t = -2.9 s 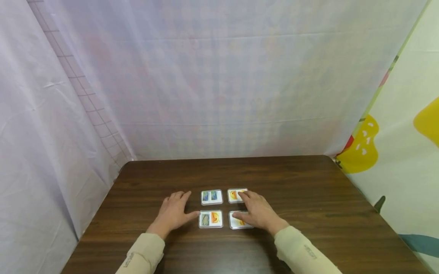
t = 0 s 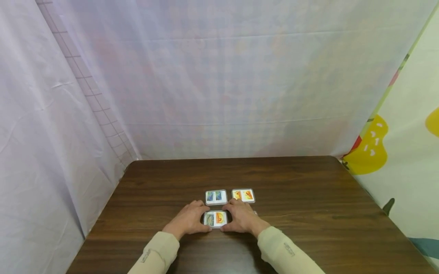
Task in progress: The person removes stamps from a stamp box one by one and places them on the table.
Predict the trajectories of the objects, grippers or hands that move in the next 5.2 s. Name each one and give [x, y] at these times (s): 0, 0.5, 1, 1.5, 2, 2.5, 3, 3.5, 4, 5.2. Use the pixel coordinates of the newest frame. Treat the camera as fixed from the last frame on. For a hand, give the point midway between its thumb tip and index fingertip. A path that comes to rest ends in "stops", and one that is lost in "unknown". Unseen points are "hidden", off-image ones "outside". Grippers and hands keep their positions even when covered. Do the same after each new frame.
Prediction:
clear plastic box lid: [215, 218] [216, 219] [216, 219] [216, 219] [215, 218] [212, 216] [206, 215] [198, 214] [183, 212] [159, 217]
left hand: [217, 217] [217, 217] [217, 218] [217, 218] [217, 218] [214, 215] [208, 213] [200, 213] [185, 211] [162, 216]

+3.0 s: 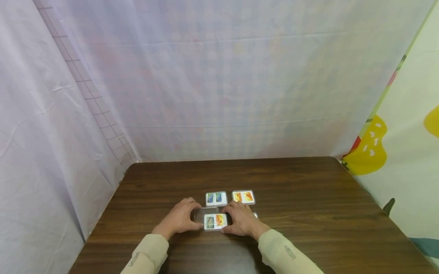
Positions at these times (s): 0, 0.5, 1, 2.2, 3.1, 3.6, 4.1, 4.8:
clear plastic box lid: [206, 216] [198, 215] [183, 214] [159, 219] stops
left hand: [208, 214] [201, 214] [185, 213] [162, 218] [180, 206] [198, 206] [210, 209] [214, 213]

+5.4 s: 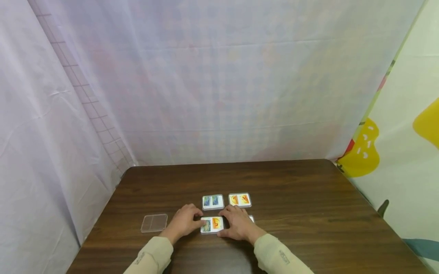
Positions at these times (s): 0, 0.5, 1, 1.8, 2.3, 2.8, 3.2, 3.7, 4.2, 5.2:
gray-green postage stamp: [206, 225] [206, 224] [206, 224] [207, 222] [205, 219] [204, 218] [202, 215] [193, 212] [183, 215] [178, 217]
left hand: [211, 218] [211, 218] [210, 218] [211, 215] [209, 211] [208, 210] [206, 209] [198, 208] [188, 211] [183, 210]

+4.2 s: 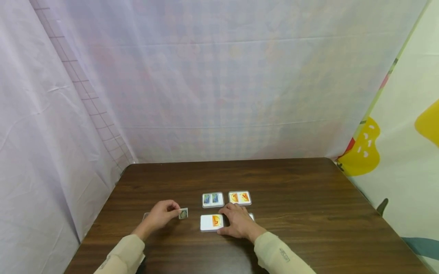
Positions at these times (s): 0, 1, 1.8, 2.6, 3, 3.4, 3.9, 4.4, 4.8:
left hand: [188, 209] [183, 208] [185, 210] [193, 207] [200, 207] [208, 208] [215, 212] [218, 213] [219, 215]

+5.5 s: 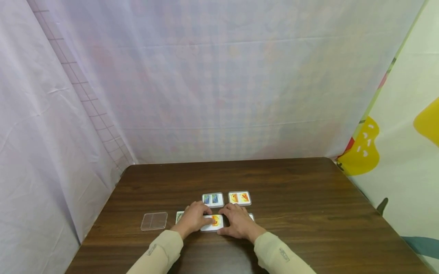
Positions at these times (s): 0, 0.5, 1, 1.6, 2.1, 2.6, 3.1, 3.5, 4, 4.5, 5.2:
orange-yellow postage stamp: [215, 221] [215, 221] [215, 220] [215, 220] [214, 220] [212, 217] [202, 211] [195, 213] [192, 215] stops
left hand: [219, 216] [219, 216] [219, 217] [218, 216] [218, 214] [215, 211] [205, 206] [198, 208] [195, 210] [195, 210] [189, 209]

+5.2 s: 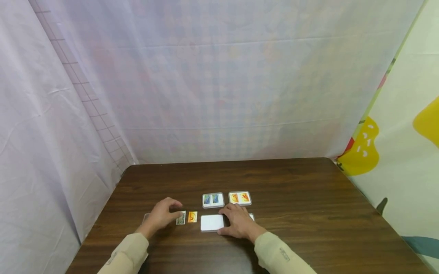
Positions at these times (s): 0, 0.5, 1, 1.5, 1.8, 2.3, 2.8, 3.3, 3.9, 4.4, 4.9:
clear plastic box lid: [154, 221] [154, 221] [154, 221] [155, 221] [155, 221] [156, 221] [157, 219] [166, 212] [183, 206] [193, 205] [203, 208]
left hand: [189, 209] [175, 212] [163, 218] [160, 219] [160, 219] [160, 219] [161, 218] [172, 211] [188, 207] [198, 205] [207, 207]
right hand: [225, 220] [225, 220] [225, 220] [225, 220] [225, 220] [225, 220] [225, 220] [225, 220] [225, 220] [225, 217] [224, 207]

